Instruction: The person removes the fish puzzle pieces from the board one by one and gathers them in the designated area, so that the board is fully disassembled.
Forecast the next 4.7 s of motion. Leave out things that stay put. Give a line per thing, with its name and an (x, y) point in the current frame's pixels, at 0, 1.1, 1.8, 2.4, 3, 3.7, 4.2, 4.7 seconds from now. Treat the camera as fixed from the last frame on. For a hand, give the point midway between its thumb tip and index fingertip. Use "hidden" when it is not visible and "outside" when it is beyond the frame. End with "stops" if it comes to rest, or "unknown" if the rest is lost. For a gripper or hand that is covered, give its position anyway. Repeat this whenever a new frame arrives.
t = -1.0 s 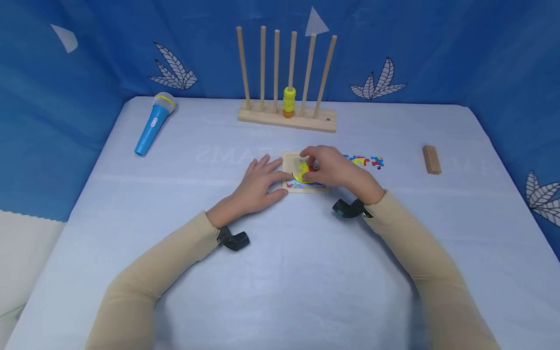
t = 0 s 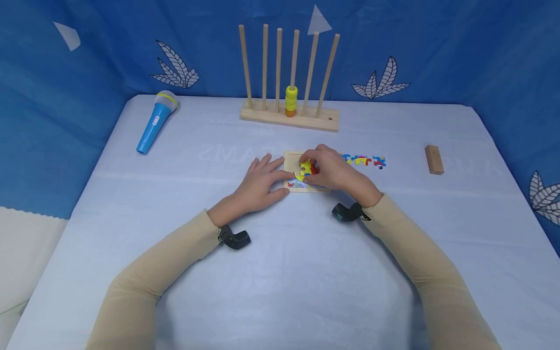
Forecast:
yellow fish-body puzzle piece: (306, 169) (307, 168) (309, 168) (349, 162) (369, 171) (363, 169) stops
right hand: (301, 173) (303, 169) (307, 164) (347, 157) (368, 168) (366, 165) (365, 170) (366, 170)

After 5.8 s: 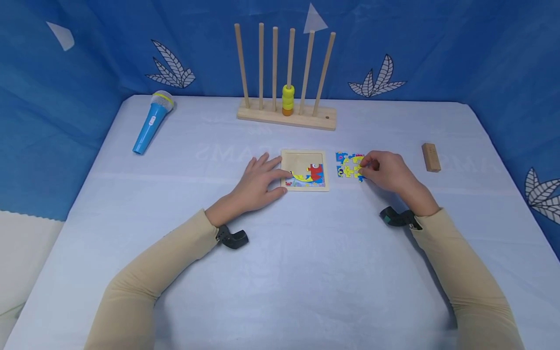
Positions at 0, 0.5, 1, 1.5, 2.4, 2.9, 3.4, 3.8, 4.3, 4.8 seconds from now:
red fish-tail puzzle piece: (316, 170) (316, 170) (316, 170) (315, 170) (317, 169) (318, 168) (320, 164) (326, 161) (361, 158) (377, 170)
right hand: (363, 169) (354, 155) (319, 161) (314, 171) (314, 174) (314, 171) (316, 166) (321, 163) (362, 155) (378, 166)

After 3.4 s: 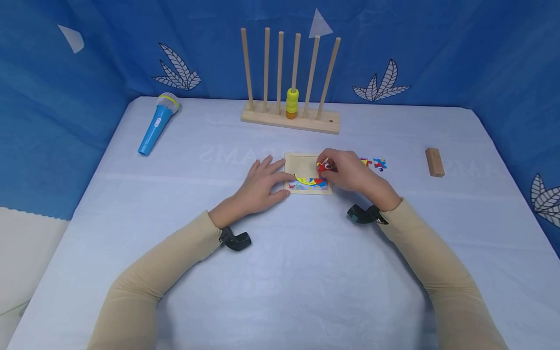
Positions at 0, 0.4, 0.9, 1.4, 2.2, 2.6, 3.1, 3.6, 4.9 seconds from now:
red fish-tail puzzle piece: (324, 167) (329, 164) (365, 161) (380, 173) (379, 176) (380, 176) (381, 176) (382, 175) hidden
right hand: (319, 169) (325, 166) (366, 158) (381, 170) (383, 173) (386, 173) (386, 173) (385, 171) (350, 170)

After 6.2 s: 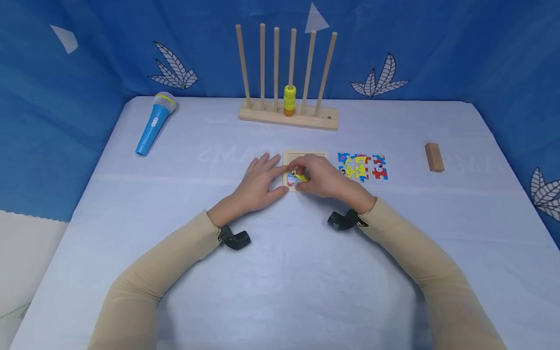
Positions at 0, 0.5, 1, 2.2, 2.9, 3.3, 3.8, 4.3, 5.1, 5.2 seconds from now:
blue corner puzzle piece with small red figure: (293, 180) (294, 179) (296, 177) (351, 173) (349, 188) stops
right hand: (291, 178) (293, 178) (297, 174) (349, 167) (351, 185) stops

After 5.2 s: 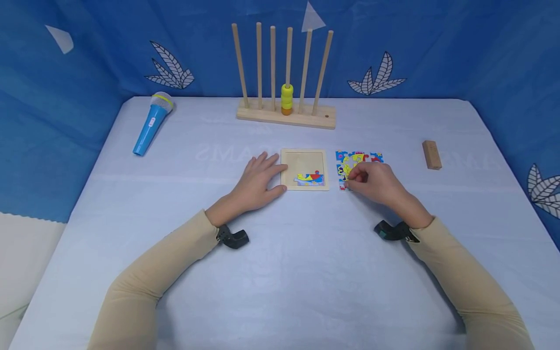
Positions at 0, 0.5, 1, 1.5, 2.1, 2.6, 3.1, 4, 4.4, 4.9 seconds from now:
yellow and blue edge puzzle piece: (304, 180) (304, 180) (304, 180) (304, 180) (303, 179) (302, 179) (303, 179) (302, 179) (314, 173) (361, 178)
right hand: (351, 183) (351, 183) (350, 183) (331, 169) (302, 179) (302, 182) (303, 181) (304, 178) (316, 170) (363, 176)

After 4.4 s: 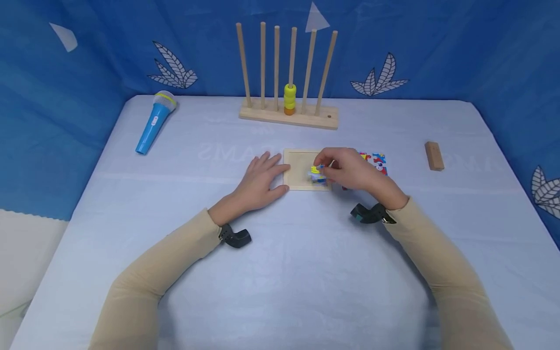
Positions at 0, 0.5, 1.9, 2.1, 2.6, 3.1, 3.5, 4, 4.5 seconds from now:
yellow and blue edge puzzle piece: (317, 173) (364, 178) (362, 182) (362, 182) (362, 182) (362, 182) (362, 184) hidden hidden
right hand: (319, 170) (366, 176) (370, 184) (370, 184) (370, 183) (369, 182) (356, 170) (314, 171) (314, 183)

